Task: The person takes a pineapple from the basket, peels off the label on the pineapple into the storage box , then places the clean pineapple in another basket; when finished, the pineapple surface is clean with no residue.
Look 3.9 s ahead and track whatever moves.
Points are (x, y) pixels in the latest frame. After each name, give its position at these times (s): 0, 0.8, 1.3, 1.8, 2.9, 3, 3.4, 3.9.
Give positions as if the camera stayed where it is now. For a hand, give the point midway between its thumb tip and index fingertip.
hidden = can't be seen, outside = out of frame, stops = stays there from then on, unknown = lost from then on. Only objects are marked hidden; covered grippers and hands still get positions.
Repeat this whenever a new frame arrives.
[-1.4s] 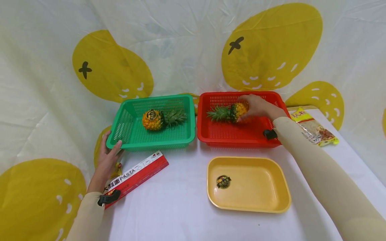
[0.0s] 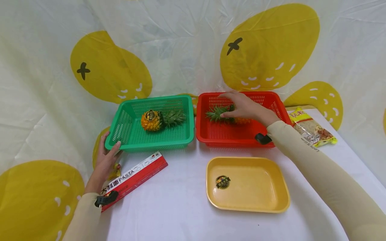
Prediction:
right hand: (224, 107) (209, 111) (196, 115) (188, 120) (174, 117) (173, 115) (169, 113) (170, 111)

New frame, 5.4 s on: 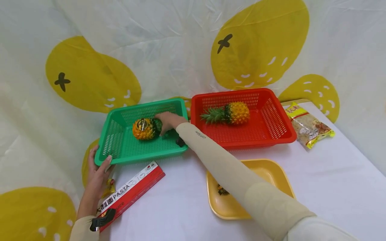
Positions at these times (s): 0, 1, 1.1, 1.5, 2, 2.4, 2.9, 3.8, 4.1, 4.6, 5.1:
small pineapple: (150, 128) (150, 129) (150, 129) (150, 128) (149, 127) (145, 125) (144, 123) (137, 134) (143, 145) (150, 164) (155, 176)
round black and gold label: (142, 125) (142, 125) (142, 125) (142, 124) (139, 123) (136, 121) (135, 119) (126, 132) (133, 144) (140, 162) (146, 175)
right hand: (159, 126) (161, 127) (162, 126) (162, 123) (160, 123) (158, 121) (156, 120) (152, 129) (160, 138) (167, 154) (172, 166)

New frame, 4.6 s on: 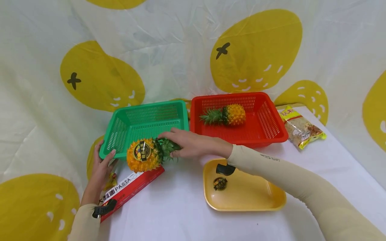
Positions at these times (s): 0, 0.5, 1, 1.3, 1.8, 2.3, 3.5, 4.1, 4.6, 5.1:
small pineapple: (151, 153) (156, 164) (159, 180) (159, 184) (162, 184) (165, 184) stops
round black and gold label: (142, 151) (147, 163) (151, 178) (151, 183) (154, 182) (157, 182) stops
left hand: (111, 144) (111, 145) (111, 145) (111, 145) (111, 144) (111, 145) (109, 145) (116, 151) (145, 165) (158, 180)
right hand: (167, 147) (171, 158) (173, 171) (174, 176) (176, 177) (178, 178) stops

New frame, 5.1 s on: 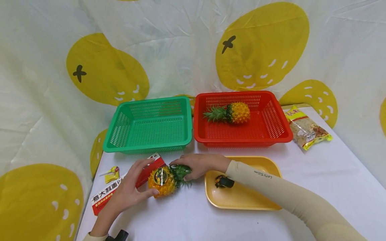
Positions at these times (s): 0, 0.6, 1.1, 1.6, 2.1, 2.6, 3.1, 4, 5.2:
round black and gold label: (161, 177) (161, 177) (161, 177) (161, 177) (161, 177) (162, 179) (161, 179) (165, 175) (188, 167)
left hand: (160, 176) (166, 181) stops
right hand: (181, 173) (182, 173) (183, 173) (175, 165) (166, 171) (166, 173) (167, 174) (171, 172) (193, 163)

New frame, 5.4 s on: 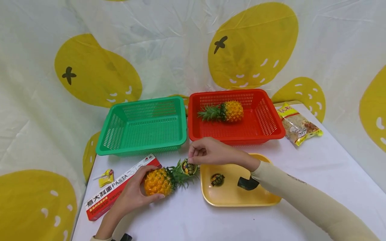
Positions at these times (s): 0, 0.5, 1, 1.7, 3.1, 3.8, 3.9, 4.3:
round black and gold label: (189, 167) (203, 173) (213, 183) (218, 191) (221, 191) (220, 187) stops
right hand: (194, 163) (208, 169) (219, 179) (224, 187) (225, 184) (225, 179) stops

